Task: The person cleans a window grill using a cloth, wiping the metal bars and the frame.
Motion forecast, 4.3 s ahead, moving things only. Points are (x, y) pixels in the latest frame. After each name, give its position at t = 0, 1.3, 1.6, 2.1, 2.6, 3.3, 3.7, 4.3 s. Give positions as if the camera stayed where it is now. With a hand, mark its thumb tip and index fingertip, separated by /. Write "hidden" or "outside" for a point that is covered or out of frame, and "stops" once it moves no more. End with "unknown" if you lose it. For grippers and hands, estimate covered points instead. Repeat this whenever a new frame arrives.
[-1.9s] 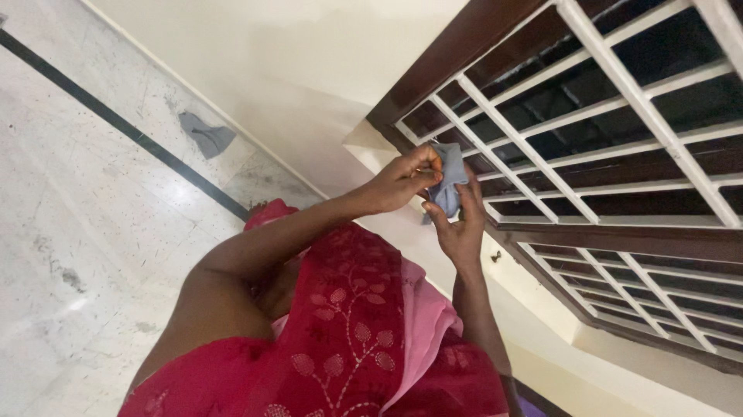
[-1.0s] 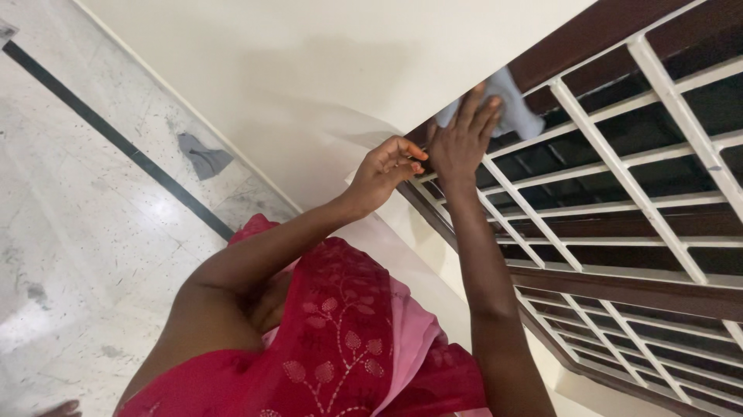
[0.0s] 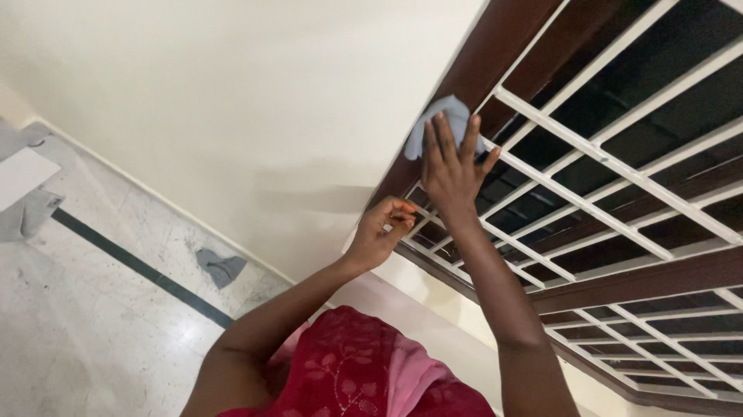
light blue-grey cleaning cloth: (445, 124) (716, 170) (719, 178) outside outside outside outside outside
left hand: (413, 222)/(415, 211) (666, 188)/(719, 171) (692, 200)/outside outside outside outside outside outside
right hand: (427, 144)/(431, 119) (674, 201)/(680, 179) (689, 208)/(682, 197) outside outside outside outside outside

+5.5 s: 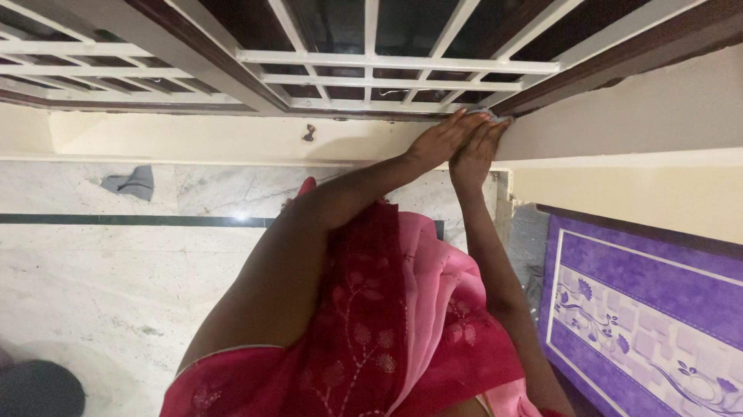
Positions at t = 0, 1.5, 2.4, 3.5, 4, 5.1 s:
light blue-grey cleaning cloth: (485, 115) (349, 94) outside outside outside outside
left hand: (467, 140)/(490, 120) (356, 146)/(336, 104) outside (704, 12)/outside (670, 4)/outside (528, 41)/(544, 22)
right hand: (472, 138)/(492, 118) (361, 128)/(344, 104) outside (656, 14)/outside (690, 15)/outside (561, 26)/outside

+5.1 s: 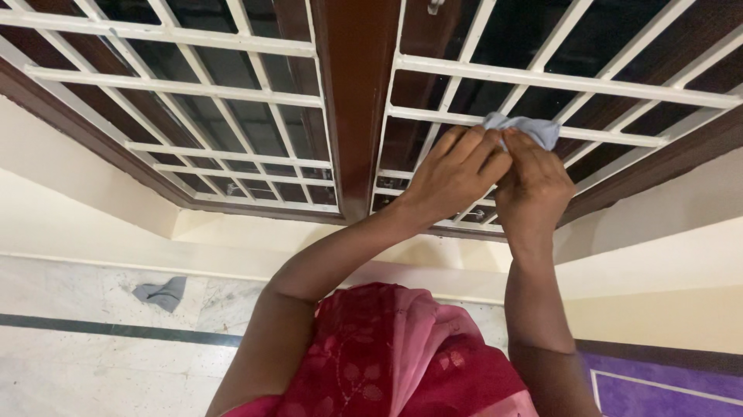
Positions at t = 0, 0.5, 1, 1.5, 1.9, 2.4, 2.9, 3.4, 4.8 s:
light blue-grey cleaning cloth: (522, 129) (475, 129) (454, 115) (449, 103) (427, 124) (378, 155) (457, 131) (423, 177) (492, 137)
left hand: (495, 161)/(500, 151) (449, 162)/(451, 155) (430, 155)/(428, 145) (430, 131)/(428, 128) (398, 152)/(398, 142) (376, 185)/(374, 184) (416, 163)/(416, 155) (404, 210)/(409, 200) (460, 171)/(457, 167)
right hand: (510, 152)/(510, 125) (465, 155)/(462, 127) (454, 149)/(436, 117) (451, 126)/(443, 91) (424, 154)/(409, 122) (387, 181)/(390, 145) (435, 159)/(430, 142) (417, 206)/(412, 185) (469, 170)/(487, 145)

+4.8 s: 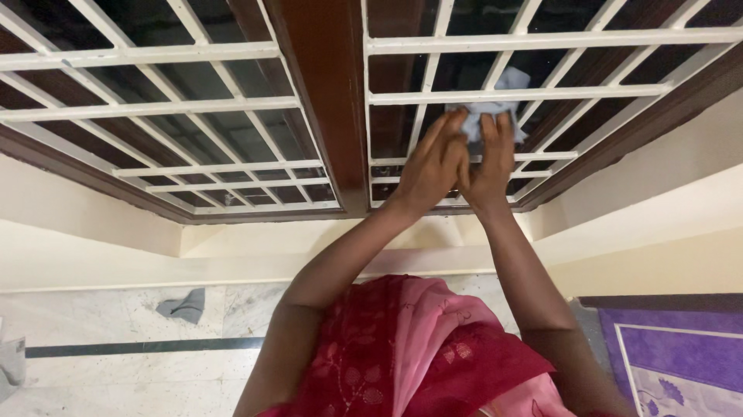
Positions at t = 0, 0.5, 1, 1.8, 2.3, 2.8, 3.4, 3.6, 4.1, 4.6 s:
light blue-grey cleaning cloth: (492, 108) (470, 135) (492, 133) (542, 156) (529, 127) (607, 102) (566, 158) (572, 163) (626, 120) (680, 98)
left hand: (461, 149)/(458, 144) (450, 177)/(454, 167) (469, 176)/(481, 153) (515, 187)/(519, 178) (502, 167)/(511, 155) (572, 152)/(586, 132) (540, 183)/(542, 174) (543, 188)/(544, 181) (534, 164)/(557, 147) (526, 178)/(551, 160)
right hand: (472, 146)/(488, 118) (468, 172)/(468, 149) (495, 174)/(493, 142) (527, 192)/(541, 166) (522, 145)/(534, 137) (598, 117)/(604, 110) (540, 191)/(546, 183) (576, 186)/(600, 167) (606, 136)/(619, 119) (664, 114)/(682, 91)

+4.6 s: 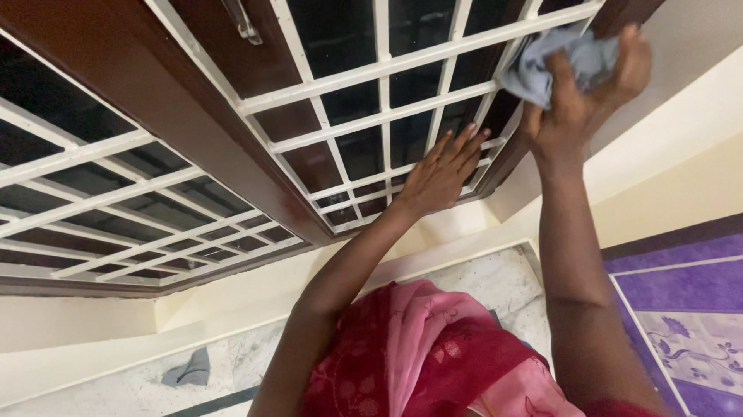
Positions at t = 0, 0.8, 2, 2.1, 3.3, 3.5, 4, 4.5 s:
light blue-grey cleaning cloth: (557, 65) (570, 82) (412, 237) (400, 245) (379, 235) (364, 245) (383, 215) (400, 222)
left hand: (460, 171)/(477, 149) (462, 172)/(483, 143) (366, 275)/(367, 265) (363, 277)/(362, 266) (373, 254)/(374, 243) (357, 253)/(358, 250) (382, 223)/(376, 203) (384, 245)/(385, 240)
right hand: (549, 83)/(556, 59) (534, 120)/(590, 86) (393, 254)/(392, 247) (382, 260)/(383, 253) (379, 255)/(386, 239) (375, 251)/(375, 239) (383, 215)/(384, 207) (410, 238)/(411, 229)

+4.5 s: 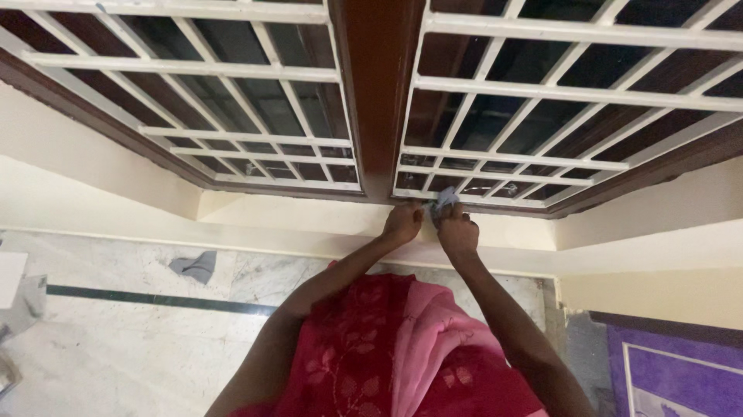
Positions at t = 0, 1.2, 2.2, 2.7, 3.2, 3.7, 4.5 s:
light blue-grey cleaning cloth: (445, 202) (497, 191) (517, 175) (503, 186) (525, 185) (546, 199) (428, 183)
left hand: (418, 217)/(419, 213) (471, 227)/(467, 191) (470, 224)/(465, 184) (486, 222)/(479, 183) (511, 218)/(513, 178) (518, 215)/(522, 206) (397, 197)/(401, 188)
right hand: (447, 221)/(453, 213) (495, 200)/(504, 187) (516, 182)/(536, 174) (503, 203)/(509, 190) (517, 197)/(526, 179) (529, 212)/(540, 197) (423, 193)/(431, 187)

